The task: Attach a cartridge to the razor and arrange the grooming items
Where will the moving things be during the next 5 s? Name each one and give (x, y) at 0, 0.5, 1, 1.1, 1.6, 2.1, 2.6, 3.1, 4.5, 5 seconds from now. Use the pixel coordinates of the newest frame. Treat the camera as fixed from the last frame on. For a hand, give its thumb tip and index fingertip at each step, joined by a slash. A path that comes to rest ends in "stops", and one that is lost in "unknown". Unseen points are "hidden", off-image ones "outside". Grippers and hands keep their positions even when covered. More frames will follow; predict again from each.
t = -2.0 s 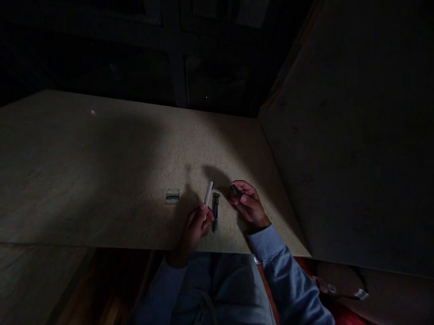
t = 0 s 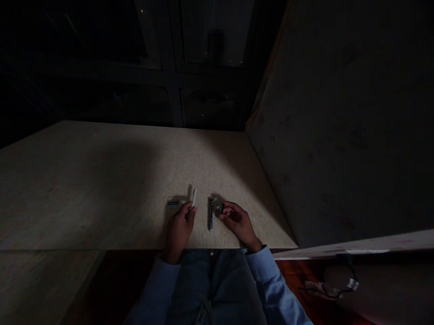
dark razor cartridge: (222, 209) (222, 209) (221, 209) (220, 209) (222, 209) (222, 207) (228, 205) (264, 215) (278, 214) (278, 213)
left hand: (195, 209)/(195, 204) (192, 207)/(192, 204) (193, 208)/(194, 209) (193, 209)/(193, 210) (207, 212)/(206, 208) (213, 213)/(211, 203) (213, 219)/(210, 209) (213, 219)/(211, 209) stops
right hand: (220, 217)/(222, 205) (220, 217)/(221, 205) (220, 216)/(222, 206) (220, 216)/(222, 206) (220, 216)/(222, 205) (220, 216)/(222, 205) (225, 215)/(228, 203) (264, 220)/(267, 213) (278, 220)/(274, 213) (281, 223)/(273, 213)

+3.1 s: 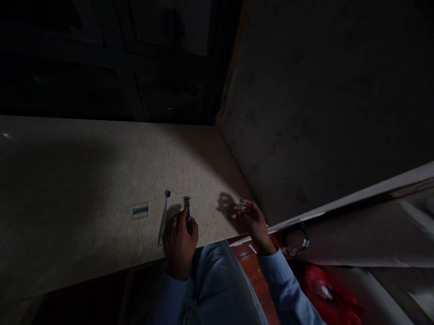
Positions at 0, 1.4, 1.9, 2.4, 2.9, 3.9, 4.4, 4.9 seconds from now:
dark razor cartridge: (239, 207) (250, 202) (250, 201) (249, 203) hidden hidden hidden hidden
left hand: (191, 219)/(187, 210) (191, 219)/(190, 212) (191, 219)/(190, 212) (192, 219)/(190, 212) (192, 219)/(190, 212) (192, 224)/(190, 214) (152, 219)/(145, 207) (147, 216)/(140, 201)
right hand: (239, 210)/(242, 203) (251, 207)/(247, 201) (254, 209)/(246, 201) (250, 208)/(247, 201) (250, 207)/(249, 202) stops

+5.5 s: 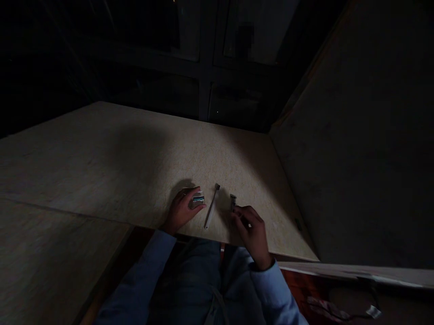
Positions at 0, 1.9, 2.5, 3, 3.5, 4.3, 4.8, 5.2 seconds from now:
razor handle: (233, 206) (233, 206) (233, 206) (235, 205) (230, 219) (226, 218) (224, 219) (223, 219)
clear plastic cartridge case: (198, 199) hidden (285, 219) stops
razor cartridge with teal strip: (198, 200) (299, 235) (289, 224) (261, 208) (248, 207) (240, 216) stops
right hand: (234, 214)/(229, 210) (299, 241)/(295, 234) (289, 230)/(286, 221) (260, 212)/(258, 206) (249, 210)/(246, 208) (243, 220)/(239, 217) (238, 223)/(242, 206) (236, 227)/(241, 209)

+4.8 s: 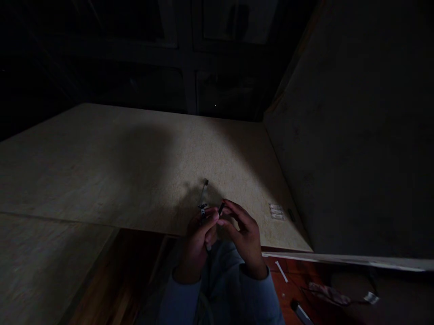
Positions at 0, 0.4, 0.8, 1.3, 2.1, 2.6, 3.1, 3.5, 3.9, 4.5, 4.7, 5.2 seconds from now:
razor handle: (205, 218) (200, 219) (208, 226) (209, 227) (198, 243) (198, 248) (199, 242) (202, 228) (200, 227) (202, 226) (203, 226) (209, 218)
razor cartridge with teal strip: (221, 209) (222, 212) (229, 213) (226, 217) (221, 226) (220, 228) (221, 227) (228, 213) (230, 208) (226, 212) (226, 213) (225, 215)
left hand: (220, 213)/(218, 214) (220, 219)/(217, 214) (223, 212)/(224, 213) (224, 215)/(225, 223) (202, 226)/(208, 238) (205, 235)/(209, 249) (205, 230)/(209, 245) (208, 215)/(210, 222) (207, 213)/(209, 215) (208, 214)/(210, 217) stops
right hand: (220, 220)/(224, 202) (218, 225)/(223, 205) (224, 225)/(230, 205) (223, 227)/(226, 209) (220, 238)/(220, 215) (219, 242)/(217, 217) (219, 240)/(218, 216) (224, 222)/(226, 207) (223, 219)/(231, 202) (221, 222)/(227, 205) (220, 224)/(226, 206) (221, 226)/(224, 207)

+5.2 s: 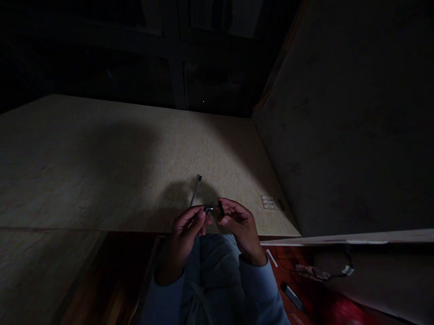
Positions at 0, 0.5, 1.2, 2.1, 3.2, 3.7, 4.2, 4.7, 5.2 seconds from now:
razor handle: (207, 211) (211, 214) (213, 216) (215, 217) (218, 217) (220, 215) (217, 213) (179, 201) (177, 201)
razor cartridge with teal strip: (221, 209) (221, 209) (221, 210) (221, 212) (224, 213) (226, 211) (224, 209) (185, 195) (183, 195)
left hand: (206, 211)/(209, 212) (210, 214)/(213, 211) (211, 216)/(214, 212) (213, 220)/(218, 215) (213, 218)/(223, 214) (214, 216)/(223, 213) (212, 213)/(217, 212) (178, 204)/(183, 205) (176, 204)/(182, 206)
right hand: (218, 219)/(220, 201) (219, 220)/(219, 201) (218, 222)/(219, 202) (220, 226)/(220, 205) (224, 226)/(222, 206) (228, 221)/(224, 205) (228, 219)/(223, 201) (192, 199)/(199, 202) (203, 202)/(206, 204)

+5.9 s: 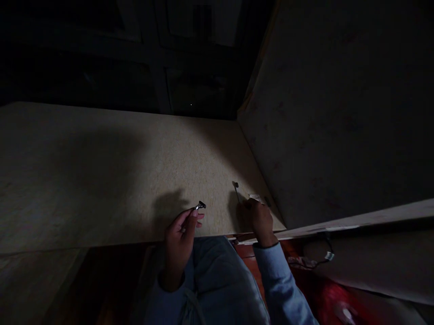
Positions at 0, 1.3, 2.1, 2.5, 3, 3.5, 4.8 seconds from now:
white toothbrush: (239, 198) (251, 195) (253, 200) stops
razor handle: (195, 209) (239, 202) (243, 200) stops
razor cartridge with teal strip: (202, 204) (238, 187) stops
left hand: (198, 211)/(200, 214) (238, 190)/(238, 193) (244, 188)/(242, 190) (240, 192)/(243, 192) (241, 194)/(244, 194) stops
right hand: (242, 206)/(243, 209) (255, 200)/(255, 202) unknown

